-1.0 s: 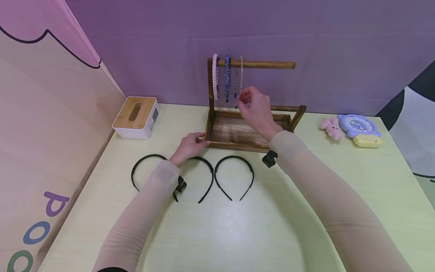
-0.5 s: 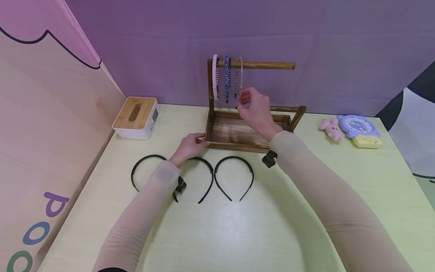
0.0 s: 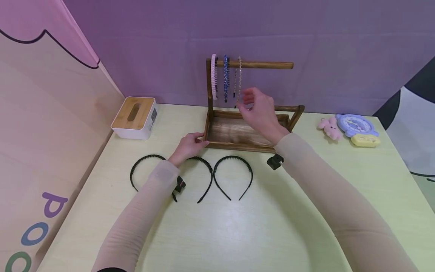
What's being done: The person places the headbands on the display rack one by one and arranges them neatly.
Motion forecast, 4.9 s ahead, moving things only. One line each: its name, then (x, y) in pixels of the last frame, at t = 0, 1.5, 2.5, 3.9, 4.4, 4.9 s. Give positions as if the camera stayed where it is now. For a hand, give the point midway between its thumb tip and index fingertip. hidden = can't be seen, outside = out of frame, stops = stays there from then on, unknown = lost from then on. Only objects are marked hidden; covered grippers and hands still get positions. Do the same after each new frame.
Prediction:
left hand: (215, 138) (215, 138) (215, 139) (177, 167) stops
right hand: (247, 101) (296, 143) stops

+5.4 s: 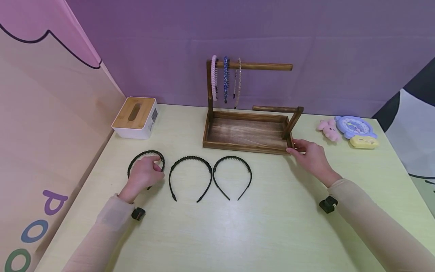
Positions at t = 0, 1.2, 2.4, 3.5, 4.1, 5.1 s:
black toothed headband: (148, 152) (187, 131) (249, 109) (293, 108) stops
left hand: (171, 165) (194, 151) (249, 130) (286, 130) (291, 133) (296, 138)

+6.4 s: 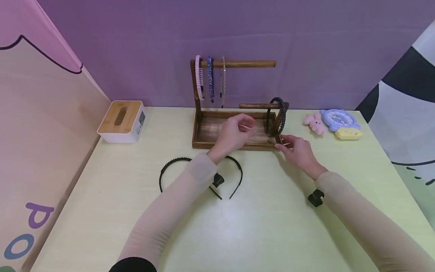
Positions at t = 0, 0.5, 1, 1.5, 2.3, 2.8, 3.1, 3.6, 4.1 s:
left hand: (262, 128) (237, 139) (205, 158) (195, 161) (207, 173) (209, 178) (207, 177) (201, 173) (195, 167)

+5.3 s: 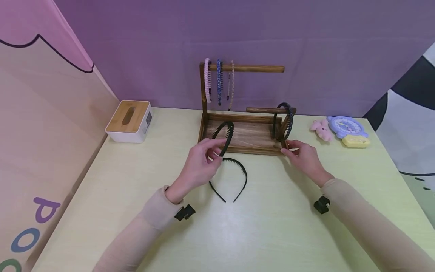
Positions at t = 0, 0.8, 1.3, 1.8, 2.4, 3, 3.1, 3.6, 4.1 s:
black braided headband: (230, 125) (244, 108) (256, 100) (267, 102) (278, 105) (274, 104) stops
left hand: (232, 149) (246, 134) (256, 127) (264, 131) (271, 136) (274, 138) stops

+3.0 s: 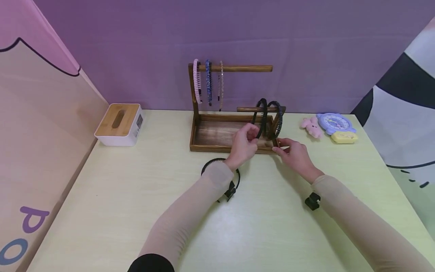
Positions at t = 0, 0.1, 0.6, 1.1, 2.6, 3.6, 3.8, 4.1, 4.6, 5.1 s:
left hand: (265, 137) (265, 138) (264, 140) (266, 139) (257, 135) (246, 165) (245, 171) (246, 176) (246, 181) (244, 177)

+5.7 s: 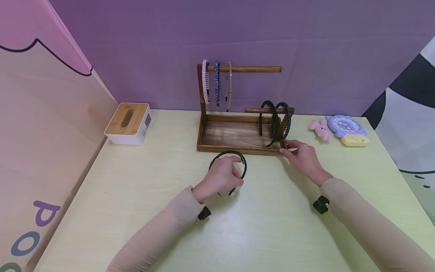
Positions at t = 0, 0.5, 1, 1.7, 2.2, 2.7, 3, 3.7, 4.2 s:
slim black toothed headband: (231, 152) (236, 139) (236, 127) (245, 110) (253, 103) (260, 105) stops
left hand: (248, 170) (248, 155) (249, 146) (253, 133) (259, 127) (263, 129) (263, 130) (261, 130) (260, 132)

